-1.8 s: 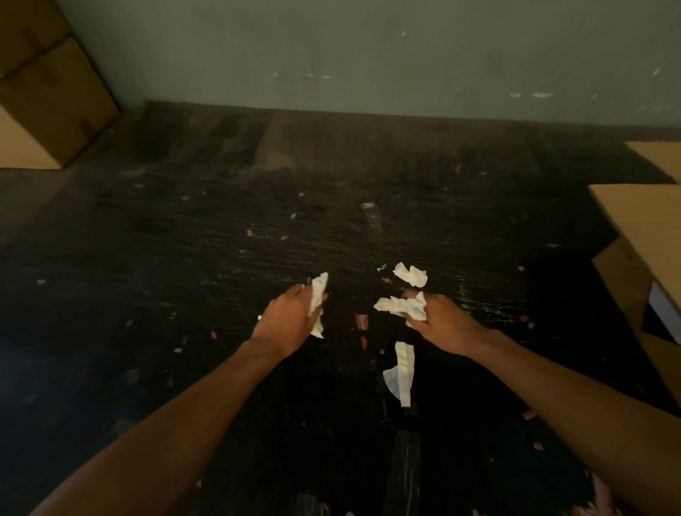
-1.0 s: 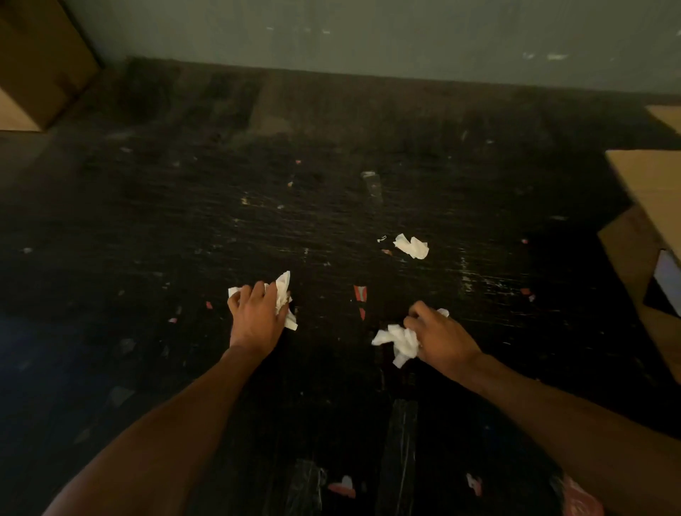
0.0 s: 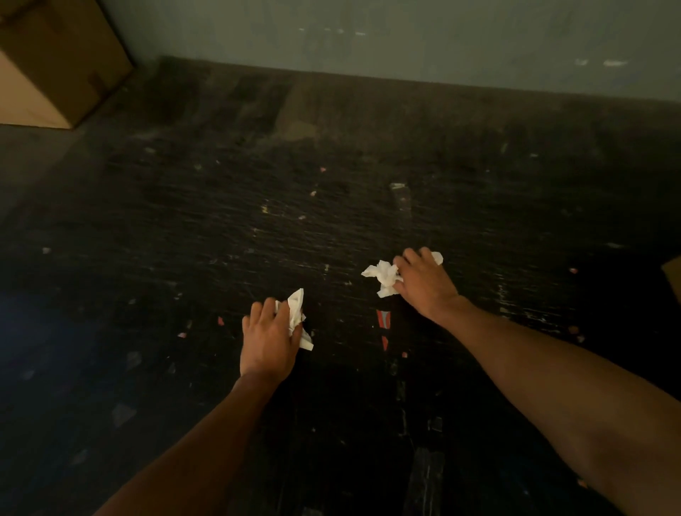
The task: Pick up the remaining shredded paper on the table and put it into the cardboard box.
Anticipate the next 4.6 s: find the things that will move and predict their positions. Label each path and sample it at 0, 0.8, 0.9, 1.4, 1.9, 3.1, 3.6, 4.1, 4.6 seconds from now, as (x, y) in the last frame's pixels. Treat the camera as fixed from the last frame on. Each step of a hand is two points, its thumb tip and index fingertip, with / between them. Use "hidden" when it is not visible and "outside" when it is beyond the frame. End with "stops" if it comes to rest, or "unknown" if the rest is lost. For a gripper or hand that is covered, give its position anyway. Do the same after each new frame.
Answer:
crumpled white paper bunch: (297, 317) (316, 313) (330, 312) (303, 336) (266, 362) outside outside hidden hidden
crumpled white paper bunch: (385, 277) (494, 339) (514, 345) (390, 343) (372, 342) outside outside hidden hidden
left hand: (300, 323)/(287, 303) (318, 321)/(313, 308) (332, 319)/(327, 307) (306, 340)/(302, 328) (271, 366)/(267, 357) outside outside outside outside
right hand: (393, 282)/(392, 260) (499, 343)/(508, 336) (523, 350)/(530, 339) (403, 353)/(393, 318) (374, 345)/(376, 322) outside outside outside outside

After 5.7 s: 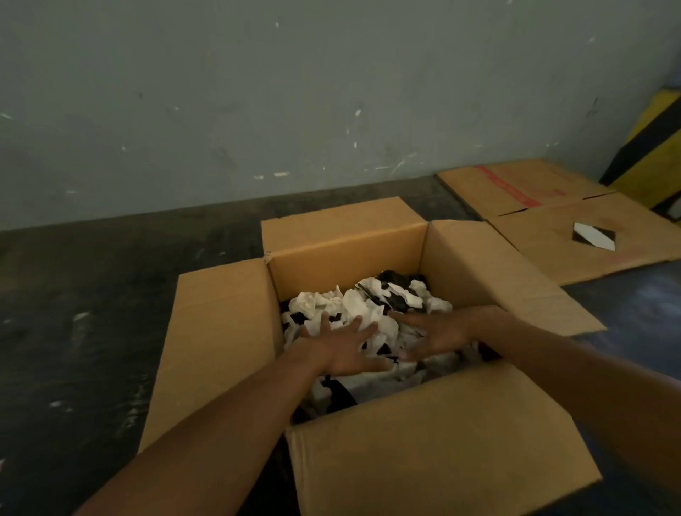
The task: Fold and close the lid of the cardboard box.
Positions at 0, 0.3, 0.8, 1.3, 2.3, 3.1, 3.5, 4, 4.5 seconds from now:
cardboard box with red print and white label: (378, 356) (378, 356) (382, 347) (362, 352) (314, 354) (321, 357) (319, 350) (330, 335) (330, 330)
left hand: (390, 365)/(374, 322) (330, 327)/(326, 281) (299, 335)/(278, 292) (255, 337)/(213, 327) (263, 323)/(263, 318) (152, 441)/(187, 390) (187, 371)/(191, 369) (216, 333)/(205, 356) (215, 336)/(214, 353)
right hand: (396, 357)/(388, 310) (456, 280)/(460, 261) (550, 315)/(552, 315) (444, 353)/(453, 300) (335, 395)/(363, 346) (453, 448)/(394, 405) (416, 368)/(427, 329) (382, 296)/(397, 280) (374, 217)/(398, 224)

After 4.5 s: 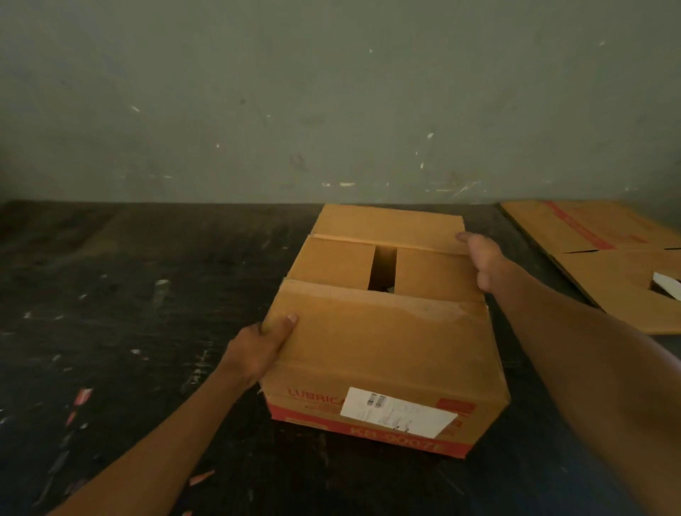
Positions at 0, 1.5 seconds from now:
cardboard box with red print and white label: (383, 332) (256, 379)
left hand: (295, 310)/(281, 329) (166, 339)/(157, 311)
right hand: (448, 229)/(466, 240) (327, 313)/(330, 292)

